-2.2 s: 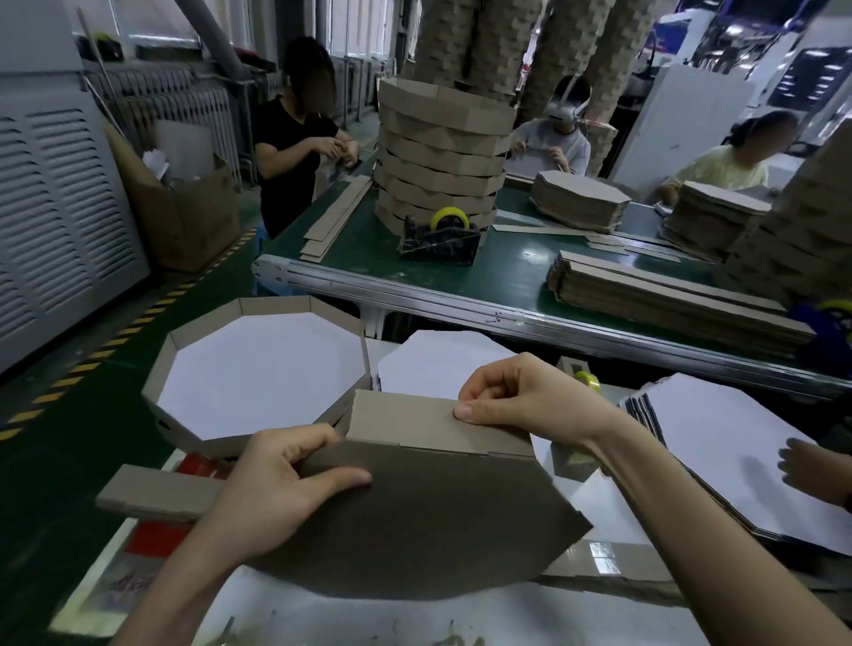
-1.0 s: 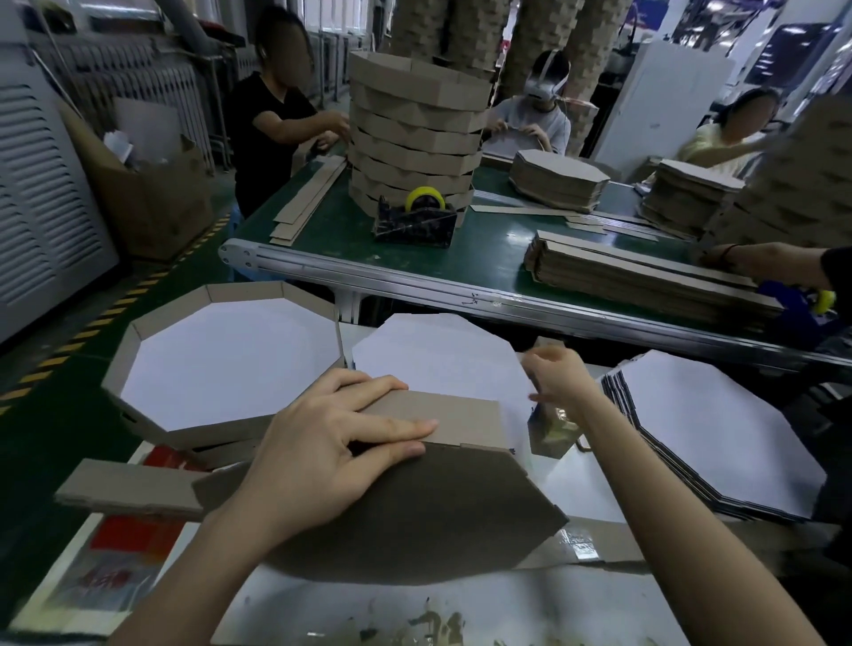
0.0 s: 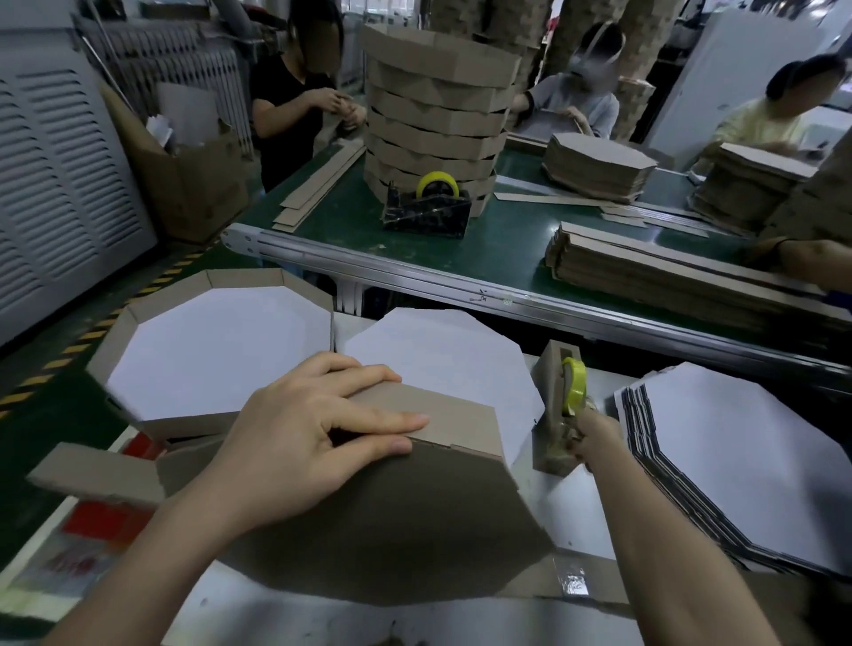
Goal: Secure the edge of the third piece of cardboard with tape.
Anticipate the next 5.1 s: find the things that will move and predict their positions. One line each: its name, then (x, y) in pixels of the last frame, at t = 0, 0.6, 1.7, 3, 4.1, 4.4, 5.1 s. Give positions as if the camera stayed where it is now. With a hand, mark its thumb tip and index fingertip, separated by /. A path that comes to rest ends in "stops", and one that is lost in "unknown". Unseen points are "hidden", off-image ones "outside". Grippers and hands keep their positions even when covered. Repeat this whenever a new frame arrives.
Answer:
brown polygonal cardboard panel with rim strip: (379, 503) (375, 500) (308, 521) (268, 548) (299, 547) (304, 540) (319, 534)
piece of clear tape: hidden (581, 439) (442, 321) (339, 471) hidden hidden hidden
left hand: (411, 450)/(441, 426) (402, 439)/(427, 420) (332, 436)/(363, 423) (296, 450)/(349, 413) (340, 462)/(366, 428) (340, 472)/(361, 420) (411, 513)/(402, 388)
right hand: (576, 413)/(575, 422) (582, 463)/(581, 470) (430, 338)/(451, 292) (342, 539)/(297, 550) (382, 473)/(380, 422) (380, 468)/(378, 416) (427, 421)/(408, 386)

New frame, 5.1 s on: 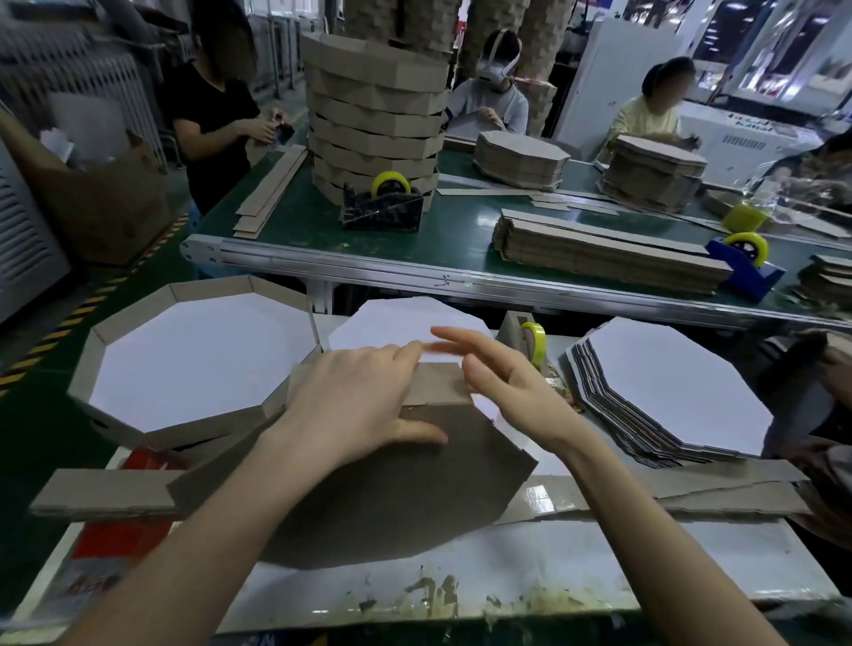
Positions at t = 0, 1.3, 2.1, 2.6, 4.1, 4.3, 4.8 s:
brown polygonal cardboard panel with rim strip: (379, 466) (412, 468) (411, 464) stops
left hand: (453, 431)/(422, 344) (433, 422)/(429, 363) (415, 409)/(435, 369) (407, 401)/(432, 371) (424, 406)/(442, 369) (424, 410)/(431, 358) (418, 408)/(438, 371)
right hand: (454, 360)/(431, 339) (457, 366)/(445, 369) (448, 354)/(432, 361) (475, 354)/(463, 370) (481, 362)/(473, 375) stops

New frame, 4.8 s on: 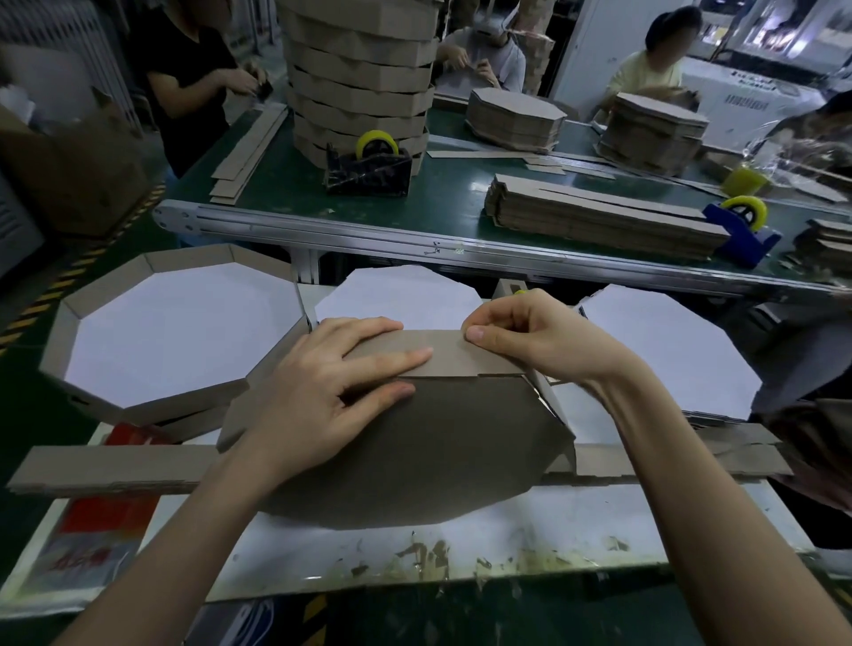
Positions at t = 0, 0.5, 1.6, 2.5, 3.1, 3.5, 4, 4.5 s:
brown polygonal cardboard panel with rim strip: (397, 433) (400, 432) (402, 437) (423, 434) (443, 424) (441, 422) (444, 419) (430, 420)
piece of clear tape: hidden hidden hidden hidden hidden (536, 352) (543, 356) (500, 356)
left hand: (403, 380)/(424, 341) (405, 376)/(428, 340) (404, 378)/(430, 348) (436, 377)/(456, 351) (432, 374)/(450, 348) (434, 371)/(448, 344) (435, 367)/(449, 341) (430, 358)/(444, 334)
right hand: (470, 330)/(460, 342) (467, 326)/(458, 340) (472, 347)/(463, 352) (546, 316)/(535, 319) (537, 351)/(541, 354) (545, 342)/(543, 345) (542, 372)/(546, 382) (504, 357)/(497, 354)

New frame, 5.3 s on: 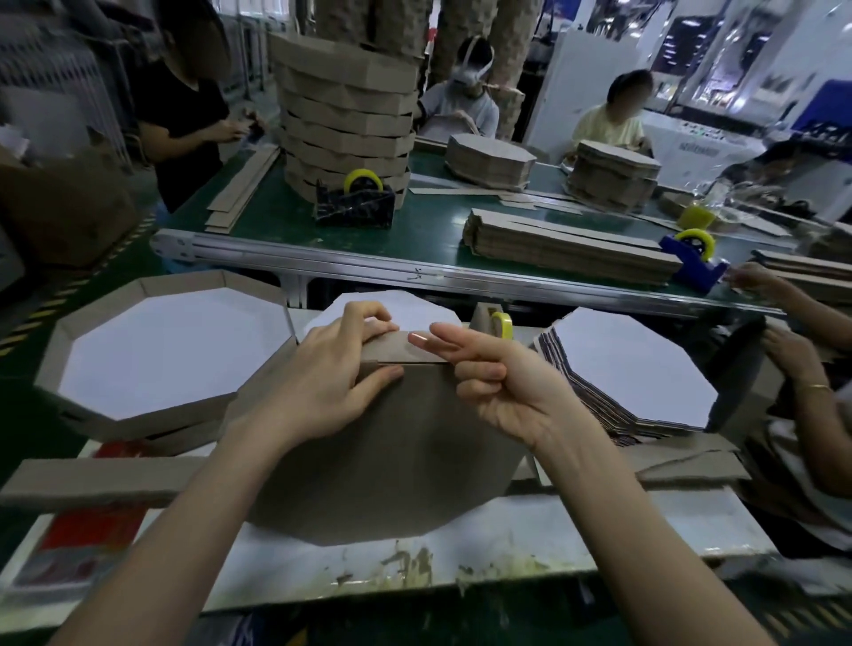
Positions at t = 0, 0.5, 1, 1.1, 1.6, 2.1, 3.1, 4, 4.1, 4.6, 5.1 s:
brown polygonal cardboard panel with rim strip: (379, 440) (376, 451) (374, 451) (375, 450) (380, 447) (384, 444) (401, 444) (399, 454) (395, 454) (385, 459) (406, 461)
piece of clear tape: (399, 338) (414, 371) (413, 379) (414, 379) (424, 380) hidden hidden hidden hidden hidden hidden
left hand: (402, 371)/(387, 321) (400, 375)/(420, 348) (396, 377)/(422, 348) (396, 375)/(428, 345) (437, 363)/(429, 351) (430, 383)/(417, 344) (428, 397)/(394, 343) (410, 414)/(405, 348) (399, 415)/(396, 351) (392, 410)/(401, 373) (428, 406)/(442, 383)
right hand: (445, 348)/(426, 335) (453, 404)/(425, 378) (449, 424)/(413, 397) (446, 424)/(410, 396) (445, 443)/(408, 440) (508, 343)/(477, 338) (485, 353)/(479, 375) (455, 358)/(452, 364) (447, 362)/(444, 370) (424, 367)/(423, 373) (457, 376)/(449, 380)

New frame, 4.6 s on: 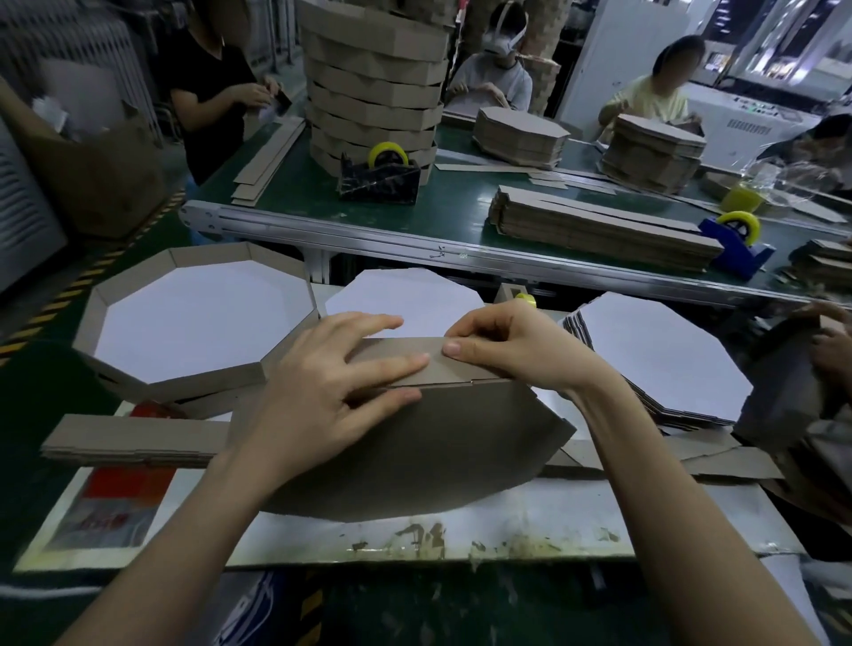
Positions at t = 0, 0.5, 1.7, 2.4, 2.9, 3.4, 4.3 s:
brown polygonal cardboard panel with rim strip: (402, 433) (423, 436) (452, 385) (449, 387) (436, 403) (416, 432) (405, 438)
piece of clear tape: hidden hidden hidden (535, 359) (488, 309) (440, 312) (449, 368)
left hand: (411, 385)/(421, 349) (448, 382)/(462, 361) (445, 342)/(455, 316) (442, 344)/(455, 313) (437, 342)/(459, 323) (441, 367)/(425, 319) (447, 357)/(467, 337)
right hand: (445, 344)/(444, 350) (479, 354)/(470, 359) (534, 341)/(535, 347) (540, 375)/(539, 382) (493, 308)/(485, 298) (487, 307)/(468, 302) (480, 395)/(443, 389)

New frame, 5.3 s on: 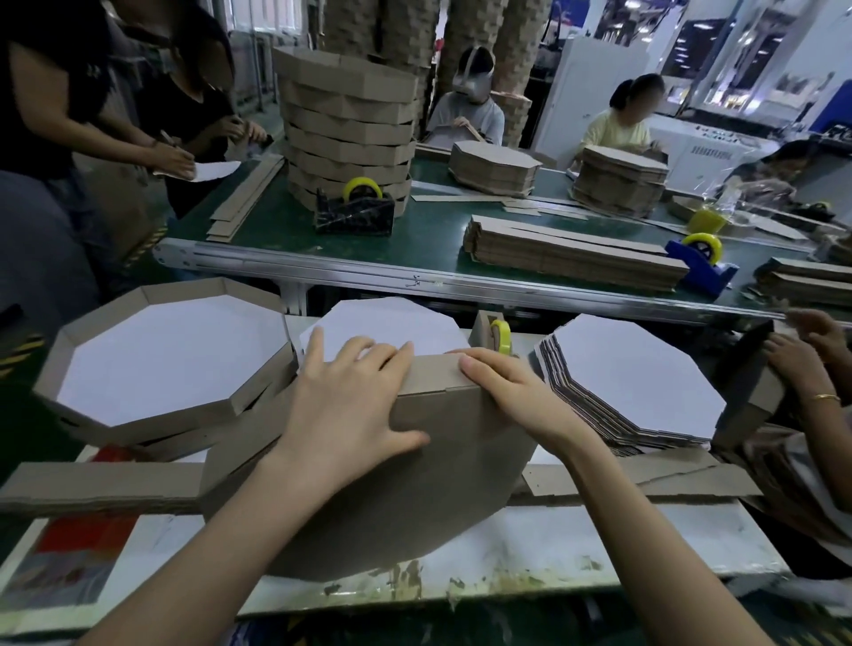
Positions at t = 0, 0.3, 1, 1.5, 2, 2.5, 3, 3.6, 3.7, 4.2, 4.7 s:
brown polygonal cardboard panel with rim strip: (375, 466) (375, 468) (387, 465) (390, 466) (386, 455) (395, 451) (409, 416) (415, 411) (413, 411) (408, 421) (390, 447)
piece of clear tape: hidden hidden hidden hidden hidden hidden hidden (508, 373) (509, 382) (482, 371) (431, 295)
left hand: (437, 429)/(413, 330) (480, 420)/(440, 356) (357, 435)/(325, 368) (402, 413)/(418, 380) (398, 402)/(418, 380) (398, 400)/(423, 380) (392, 370)/(414, 349) (399, 364)/(420, 343) (399, 363)/(420, 342) (399, 369)/(418, 347) (408, 379)/(407, 364)
right hand: (460, 359)/(440, 363) (475, 353)/(483, 396) (431, 371)/(427, 377) (437, 372)/(429, 376) (428, 365)/(423, 368) (508, 343)/(501, 353) (510, 373)/(510, 372) (511, 389)/(516, 396) (512, 397)/(512, 407) (485, 372)/(482, 374) (461, 312)/(442, 301)

